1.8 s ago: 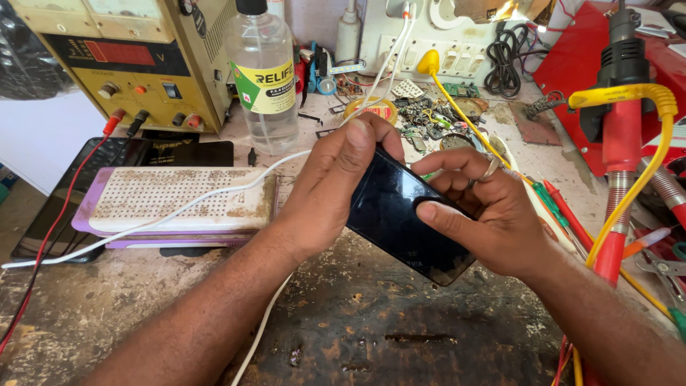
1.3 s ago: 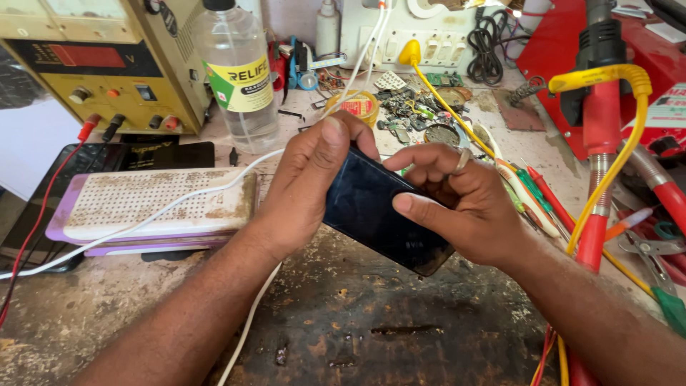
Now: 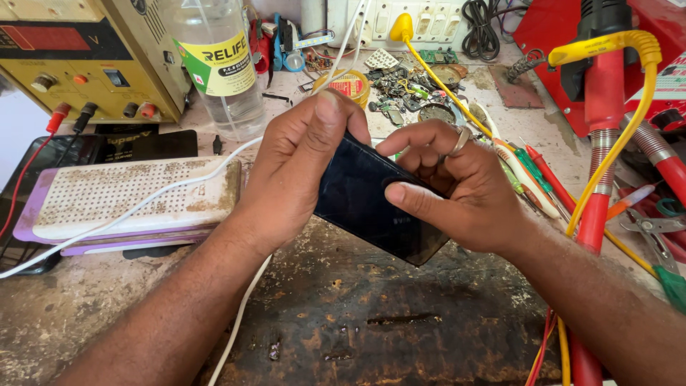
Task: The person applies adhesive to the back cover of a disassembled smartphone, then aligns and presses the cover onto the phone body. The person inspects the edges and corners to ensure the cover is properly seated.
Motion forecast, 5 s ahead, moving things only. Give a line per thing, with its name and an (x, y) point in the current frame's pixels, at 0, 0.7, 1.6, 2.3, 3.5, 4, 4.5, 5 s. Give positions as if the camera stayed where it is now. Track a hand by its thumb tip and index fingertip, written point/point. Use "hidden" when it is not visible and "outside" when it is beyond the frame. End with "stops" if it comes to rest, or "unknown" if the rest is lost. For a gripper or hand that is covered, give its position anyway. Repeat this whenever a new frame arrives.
black smartphone: (376, 200) (375, 198) (404, 130) (375, 102) (420, 153) (410, 155) (422, 166) (422, 164)
left hand: (328, 105)/(361, 146) (378, 147)/(366, 143) (387, 169)/(390, 147) (378, 135)/(338, 73) (412, 168)/(413, 135) (414, 156)/(414, 133) (410, 172)/(414, 140) (413, 175)/(415, 144)
right hand: (393, 196)/(388, 155) (395, 200)/(393, 148) (428, 133)/(420, 120) (420, 158)/(437, 83) (429, 164)/(439, 137) (425, 159)/(436, 133) (441, 151)/(434, 124) (439, 155)/(440, 134)

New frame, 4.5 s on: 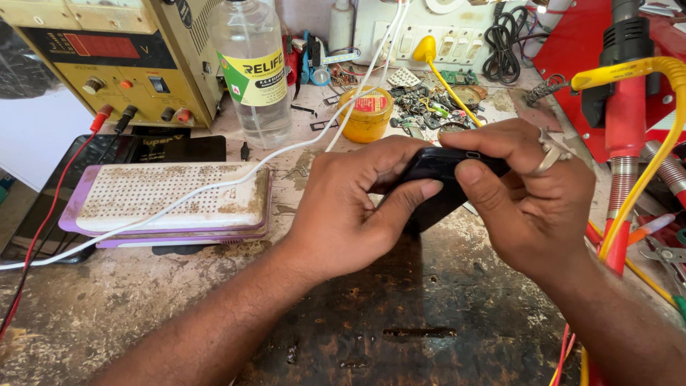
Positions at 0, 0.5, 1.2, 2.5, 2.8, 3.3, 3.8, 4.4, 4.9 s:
black smartphone: (442, 182) (442, 180) (438, 180) (431, 161) (434, 147) (445, 145) (396, 175) (427, 219) (404, 177)
left hand: (430, 188)/(435, 157) (433, 191)/(436, 160) (435, 190)/(439, 162) (411, 171)/(418, 140) (402, 174)/(404, 160) (395, 164)/(401, 129) (373, 131)/(377, 128) (402, 176)/(417, 172) (388, 138)/(369, 105)
right hand: (461, 169)/(455, 142) (459, 173)/(461, 152) (455, 178)/(461, 155) (432, 179)/(440, 140) (481, 126)/(484, 104) (511, 102)/(495, 106) (428, 184)/(417, 176) (455, 243)/(407, 206) (399, 234)/(418, 135)

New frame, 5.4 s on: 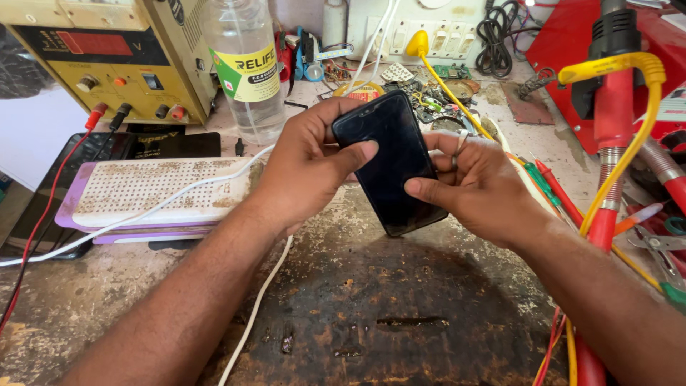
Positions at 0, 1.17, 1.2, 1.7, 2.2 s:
black smartphone: (391, 163) (381, 196) (381, 200) (360, 245) (360, 245)
green and white glue tube: hidden (413, 163) (413, 163) (395, 161) (392, 191)
left hand: (372, 150)/(378, 117) (363, 129)/(376, 133) (362, 129)/(374, 141) (366, 178)/(360, 188) (352, 163)/(351, 172)

